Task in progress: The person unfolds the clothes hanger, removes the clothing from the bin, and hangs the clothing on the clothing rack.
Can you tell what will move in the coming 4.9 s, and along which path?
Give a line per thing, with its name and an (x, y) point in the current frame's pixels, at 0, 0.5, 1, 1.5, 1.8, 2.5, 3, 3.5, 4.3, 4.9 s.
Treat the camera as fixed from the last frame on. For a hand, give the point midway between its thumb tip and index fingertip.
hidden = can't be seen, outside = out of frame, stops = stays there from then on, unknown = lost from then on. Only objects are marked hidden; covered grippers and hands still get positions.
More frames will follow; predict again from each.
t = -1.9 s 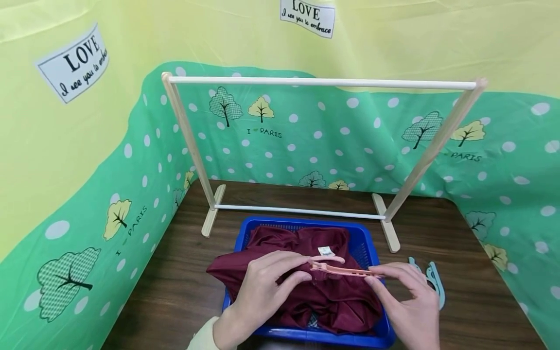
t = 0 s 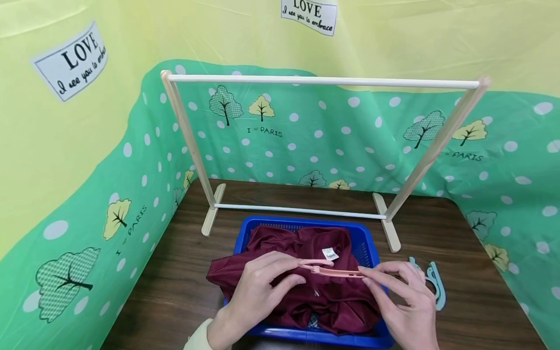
pink folding hanger: (318, 269) (317, 270) (308, 255) (307, 255) (308, 256) (298, 244) (293, 240) (289, 238) (295, 246) (293, 244)
left hand: (315, 275) (314, 275) (301, 264) (301, 264) (302, 265) (294, 251) (288, 245) (284, 243) (289, 251) (289, 250)
right hand: (373, 277) (380, 272) (414, 247) (374, 247) (360, 247) (374, 252) (385, 247) (402, 247) (404, 242) (395, 251)

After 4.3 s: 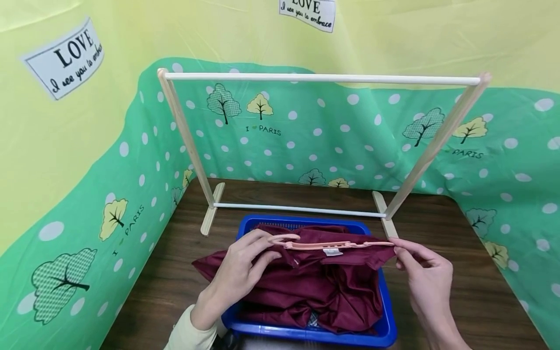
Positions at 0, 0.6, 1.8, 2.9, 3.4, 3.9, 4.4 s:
pink folding hanger: (294, 245) (293, 243) (307, 252) (308, 253) (300, 245) (301, 250) (303, 250)
left hand: (289, 251) (288, 250) (302, 257) (304, 258) (299, 251) (296, 254) (291, 252)
right hand: (403, 241) (394, 250) (374, 253) (359, 259) (354, 280) (375, 261) (365, 254)

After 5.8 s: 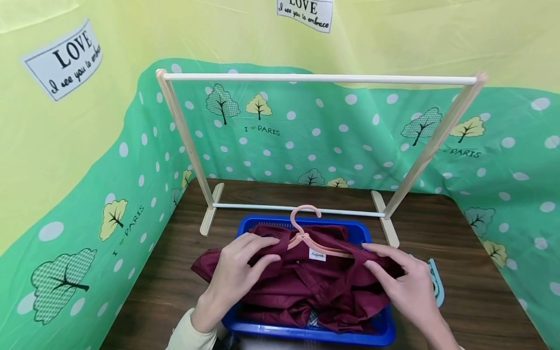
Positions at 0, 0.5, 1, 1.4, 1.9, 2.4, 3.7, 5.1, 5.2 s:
pink folding hanger: (304, 236) (304, 234) (314, 251) (316, 252) (317, 243) (314, 240) (314, 242) (317, 236) (314, 233)
left hand: (288, 252) (285, 253) (284, 265) (283, 265) (291, 261) (292, 257) (293, 257) (286, 256) (284, 253)
right hand: (375, 255) (375, 252) (370, 247) (361, 256) (365, 256) (365, 248) (361, 260) (370, 254) (374, 252)

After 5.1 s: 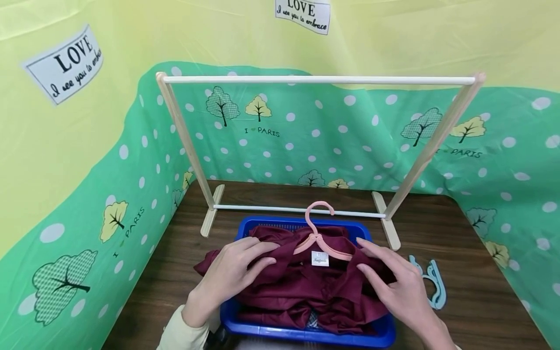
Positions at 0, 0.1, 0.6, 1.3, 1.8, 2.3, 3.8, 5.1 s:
pink folding hanger: (316, 237) (313, 234) (296, 212) (250, 163) (232, 129) (213, 108) stops
maroon button-up shirt: (304, 284) (304, 282) (297, 272) (278, 244) (267, 221) (257, 206) stops
left hand: (285, 256) (283, 254) (269, 237) (230, 198) (214, 163) (199, 142) (208, 161) (291, 317)
right hand: (370, 254) (373, 253) (389, 249) (390, 271) (397, 281) (392, 277) stops

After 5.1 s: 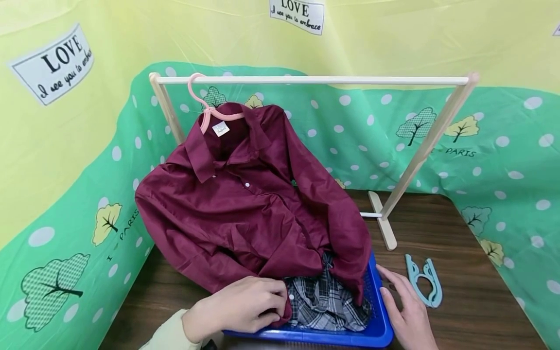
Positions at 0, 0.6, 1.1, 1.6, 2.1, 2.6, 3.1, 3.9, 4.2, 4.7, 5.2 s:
maroon button-up shirt: (251, 209) (252, 207) (250, 202) (246, 189) (245, 179) (241, 176) (240, 176) stops
left hand: (288, 319) (302, 268) (299, 241) (286, 208) (265, 176) (259, 167) (269, 197) (284, 217) (271, 195) (274, 210) (296, 224)

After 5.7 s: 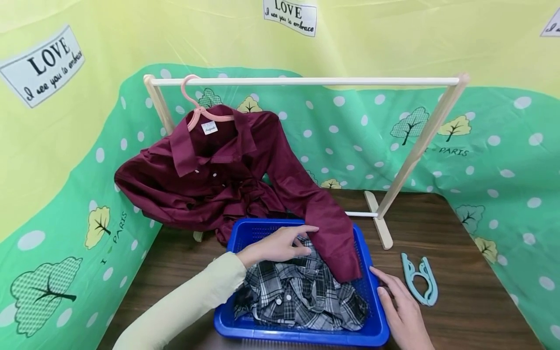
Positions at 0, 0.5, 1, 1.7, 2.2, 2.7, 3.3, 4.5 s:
maroon button-up shirt: (233, 177) (231, 177) (225, 176) (220, 174) stops
left hand: (324, 242) (324, 235) (293, 199) (272, 205) (265, 211) (250, 228) (243, 248) (242, 250)
right hand: (383, 277) (383, 277) (383, 277) (384, 278) (384, 278) (387, 279) (423, 273) (447, 285)

